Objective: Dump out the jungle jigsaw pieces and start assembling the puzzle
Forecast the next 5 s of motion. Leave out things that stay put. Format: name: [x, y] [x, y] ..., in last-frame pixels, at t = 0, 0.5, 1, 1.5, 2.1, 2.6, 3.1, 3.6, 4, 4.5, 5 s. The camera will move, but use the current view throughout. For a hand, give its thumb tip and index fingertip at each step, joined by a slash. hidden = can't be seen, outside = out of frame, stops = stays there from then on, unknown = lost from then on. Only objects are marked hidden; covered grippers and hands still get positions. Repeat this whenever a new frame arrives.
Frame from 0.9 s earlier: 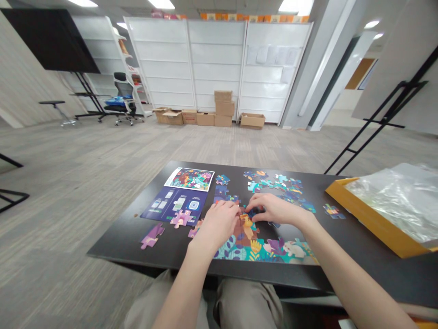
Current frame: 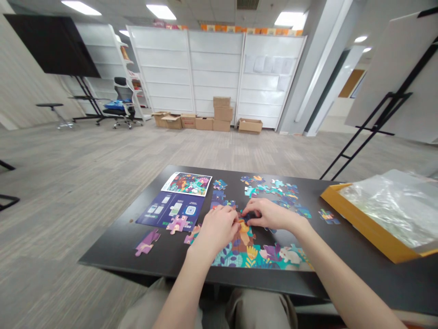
blue jigsaw piece with large yellow round shape: [257, 178] [257, 178] [257, 179] [254, 177] [245, 205] [243, 206] [242, 202] [235, 206] [232, 211] [226, 211] [242, 200]
left hand: [238, 224]/[237, 224] [240, 224]/[240, 218] [239, 224]/[240, 218] [238, 225]/[240, 220] [227, 218]/[228, 219] [229, 218]/[230, 218] [228, 220]/[229, 219] [233, 214]/[228, 199] [229, 212]/[232, 203] [220, 209]/[225, 200] [224, 211]/[228, 203]
right hand: [248, 223]/[241, 218] [274, 183]/[271, 184] [257, 179]/[263, 183] [257, 178]/[261, 177] [242, 197]/[244, 196] [244, 197]/[241, 197] [244, 196]/[243, 193] [239, 198]/[240, 195] [242, 197]/[243, 200] [237, 201]/[234, 198] [245, 197]/[248, 195]

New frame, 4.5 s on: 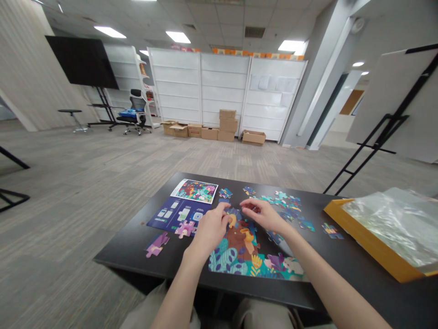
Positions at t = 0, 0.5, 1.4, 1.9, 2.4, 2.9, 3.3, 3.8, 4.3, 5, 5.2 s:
blue jigsaw piece with large yellow round shape: [233, 218] [248, 208] [247, 210] [238, 221] [220, 210] [222, 208] [231, 202] [241, 204] [240, 207] stops
dark blue jigsaw piece with small yellow patch: [249, 191] [249, 191] [249, 191] [249, 191] [248, 189] [245, 191] [252, 199] [252, 202] stops
left hand: [227, 216]/[231, 208] [231, 219]/[234, 211] [235, 227]/[236, 225] [240, 227]/[241, 211] [218, 213]/[222, 206] [220, 211]/[226, 203] [232, 203]/[224, 203] [245, 205]/[240, 205] stops
right hand: [243, 209]/[240, 207] [250, 206]/[253, 205] [250, 208]/[252, 207] [246, 226]/[243, 218] [247, 191]/[251, 188] [246, 192]/[246, 188] [252, 200]/[254, 198] [250, 204]/[251, 200] [247, 207]/[248, 202] stops

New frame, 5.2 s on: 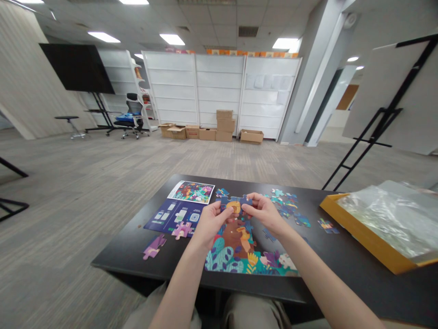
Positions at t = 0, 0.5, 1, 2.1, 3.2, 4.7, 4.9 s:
blue jigsaw piece with large yellow round shape: [233, 207] [233, 206] [237, 204] [231, 211] [228, 210] [336, 256] [341, 264]
dark blue jigsaw piece with small yellow patch: [245, 204] [245, 203] [249, 202] [250, 206] [245, 207] [356, 252] [360, 261]
left hand: [239, 207]/[235, 207] [237, 206]/[238, 207] [244, 207]/[244, 206] [245, 212]/[243, 212] [244, 213]/[237, 211] [237, 212]/[233, 201] [235, 210]/[232, 201]
right hand: [240, 206]/[243, 203] [240, 206]/[243, 202] [244, 203]/[247, 198] [243, 206]/[246, 205] [240, 207]/[238, 203] [343, 249]/[341, 238] [348, 258]/[343, 246]

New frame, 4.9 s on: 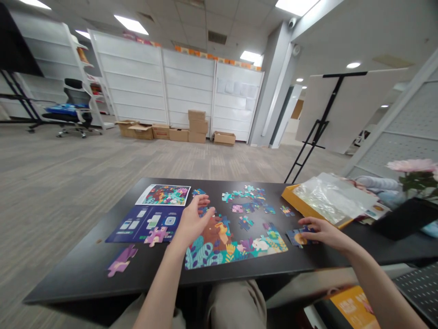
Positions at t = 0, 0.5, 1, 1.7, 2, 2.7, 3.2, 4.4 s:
blue jigsaw piece with large yellow round shape: [296, 238] [297, 238] [293, 233] [291, 228] stops
left hand: [213, 207]/[209, 199] [209, 208]/[208, 202] [203, 211]/[205, 207] [211, 221]/[215, 225] [211, 220]/[213, 224] [213, 221]/[215, 226] [200, 217]/[201, 220] [209, 218]/[208, 221]
right hand: [300, 233]/[297, 225] [295, 236]/[295, 232] [293, 237]/[293, 235] [284, 223]/[286, 218] [261, 182]/[262, 183] [262, 192]/[261, 194] [260, 192]/[264, 196] [264, 193]/[263, 190]

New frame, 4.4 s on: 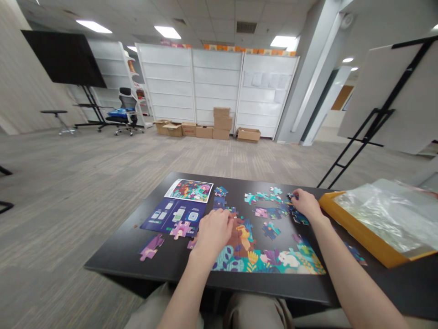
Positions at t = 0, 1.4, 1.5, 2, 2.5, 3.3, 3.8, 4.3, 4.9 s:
multicoloured purple and yellow jigsaw piece: [328, 225] [328, 225] [328, 225] [328, 225] [328, 225] [328, 225] [328, 225] [324, 222] [321, 218]
left hand: [231, 219]/[229, 221] [229, 220]/[228, 223] [228, 219]/[228, 222] [225, 218]/[225, 221] [226, 219]/[226, 221] [217, 218]/[217, 219] [217, 218]/[217, 219] [217, 217]/[217, 219] [215, 219]/[215, 221]
right hand: [294, 197]/[293, 194] [291, 195]/[291, 193] [282, 196]/[281, 194] [277, 201]/[276, 196] [277, 201]/[276, 196] [276, 202]/[275, 200] [315, 189]/[312, 190] unknown

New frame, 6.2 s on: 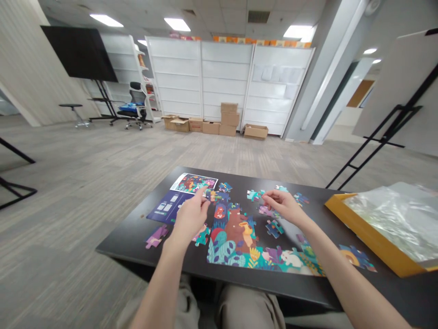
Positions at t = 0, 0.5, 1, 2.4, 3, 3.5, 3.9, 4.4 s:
multicoloured purple and yellow jigsaw piece: [214, 196] [194, 206] [201, 208] [196, 207] stops
left hand: [206, 202]/[208, 188] [188, 206]/[187, 199] [201, 207]/[200, 202] [238, 212]/[239, 213] [235, 210]/[237, 212] [234, 211]/[236, 212] [233, 211]/[235, 212] [228, 210]/[231, 210]
right hand: [262, 198]/[263, 201] [266, 198]/[266, 201] [267, 200]/[268, 204] [289, 212]/[283, 206] [297, 207]/[292, 207] [311, 205]/[304, 202] [314, 206]/[308, 203] [302, 201]/[304, 201]

